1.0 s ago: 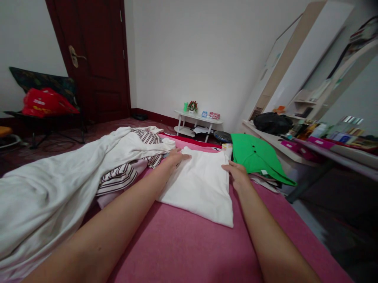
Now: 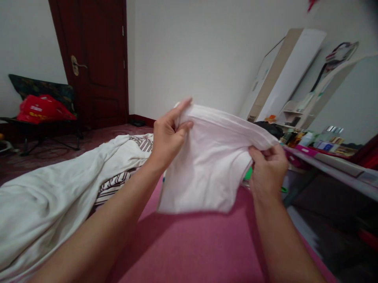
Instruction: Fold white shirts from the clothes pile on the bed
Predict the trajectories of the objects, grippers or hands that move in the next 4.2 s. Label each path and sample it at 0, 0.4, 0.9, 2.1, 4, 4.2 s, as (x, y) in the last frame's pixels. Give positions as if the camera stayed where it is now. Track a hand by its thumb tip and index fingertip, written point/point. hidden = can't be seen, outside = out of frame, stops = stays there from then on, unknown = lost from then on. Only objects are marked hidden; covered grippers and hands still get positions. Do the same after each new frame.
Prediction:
white T-shirt with teal lettering: (208, 159) (199, 173) (196, 178) (204, 187) (240, 158) (245, 158)
left hand: (197, 122)/(190, 101) (178, 171)/(183, 169) (178, 171)/(171, 171) (187, 160)/(183, 148) (175, 159)/(171, 153) (176, 160)/(173, 154)
right hand: (252, 144)/(266, 136) (222, 181)/(223, 180) (215, 176)/(220, 184) (209, 187)/(203, 182) (248, 159)/(252, 155) (245, 157)/(249, 155)

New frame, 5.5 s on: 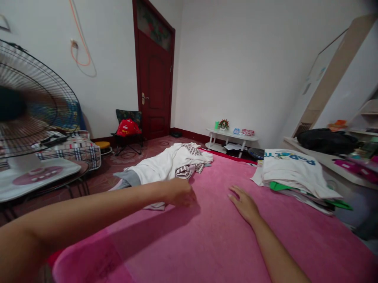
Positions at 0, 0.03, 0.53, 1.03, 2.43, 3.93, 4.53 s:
white long-sleeved shirt with buttons: (159, 166) (159, 166) (159, 167) (158, 168) (253, 202) (240, 236) (249, 228)
left hand: (190, 206)/(196, 202) (186, 200)/(191, 196) unknown
right hand: (230, 194)/(229, 188) (230, 194)/(229, 188) (230, 194)/(229, 188) (230, 193)/(229, 188) (330, 189)/(343, 190) (237, 208)/(237, 213) (231, 188)/(234, 168)

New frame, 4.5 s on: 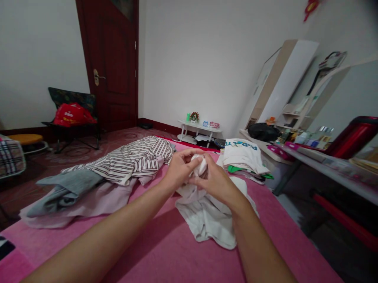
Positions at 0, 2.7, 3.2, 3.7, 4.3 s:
white long-sleeved shirt with buttons: (210, 208) (208, 165) (201, 182) (196, 194) (198, 189)
left hand: (202, 158)/(203, 152) (155, 116)/(161, 119) unknown
right hand: (195, 177)/(199, 157) (277, 151)/(281, 142) unknown

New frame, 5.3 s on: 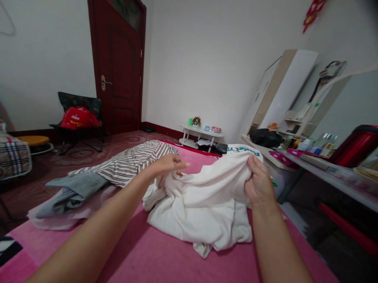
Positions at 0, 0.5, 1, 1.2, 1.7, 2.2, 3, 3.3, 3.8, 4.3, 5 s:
white long-sleeved shirt with buttons: (204, 203) (209, 207) (187, 198) (184, 198) (210, 188) (214, 198) (213, 197) (208, 219) (209, 168) (203, 172) (199, 176)
left hand: (187, 165)/(184, 169) (205, 194)/(205, 188) (172, 151)/(172, 149) (166, 149)/(167, 148) (187, 160)/(184, 160) (180, 159)/(179, 159) (191, 174)/(192, 165) outside/(158, 270) (180, 143)/(184, 135) (180, 184)/(185, 176) (168, 173)/(170, 173)

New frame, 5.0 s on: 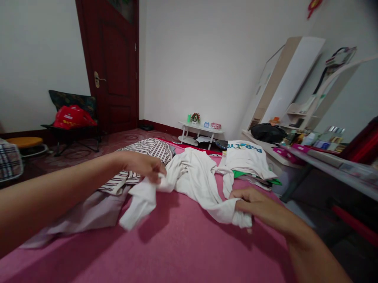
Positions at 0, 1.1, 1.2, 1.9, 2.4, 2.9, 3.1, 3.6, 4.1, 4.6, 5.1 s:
white long-sleeved shirt with buttons: (196, 177) (206, 173) (208, 186) (197, 221) (199, 214) (193, 209) (193, 209) (198, 208) (194, 209) stops
left hand: (160, 176)/(162, 176) (181, 162)/(180, 166) (172, 167)/(171, 173) (192, 191)/(198, 187) (190, 181)/(195, 180) (189, 181)/(195, 179) (189, 181)/(194, 179) (182, 172)/(186, 164) (184, 166)/(181, 164) (180, 160)/(181, 154) (198, 171)/(197, 165)
right hand: (232, 198)/(234, 204) (266, 169)/(265, 171) (274, 176)/(270, 181) (236, 193)/(238, 185) (249, 188)/(251, 192) (232, 176)/(238, 167) (223, 184)/(226, 181) (242, 183)/(236, 178) (218, 175)/(221, 174) (222, 170)/(224, 168) (204, 172)/(205, 166)

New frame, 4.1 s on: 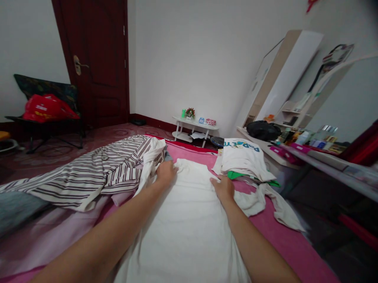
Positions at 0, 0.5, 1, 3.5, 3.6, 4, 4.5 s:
white long-sleeved shirt with buttons: (188, 219) (188, 219) (188, 220) hidden outside stops
left hand: (177, 168)/(173, 166) (172, 160)/(173, 154) (193, 174)/(191, 166) unknown
right hand: (214, 178)/(217, 177) (219, 172)/(221, 170) (199, 174)/(200, 167) unknown

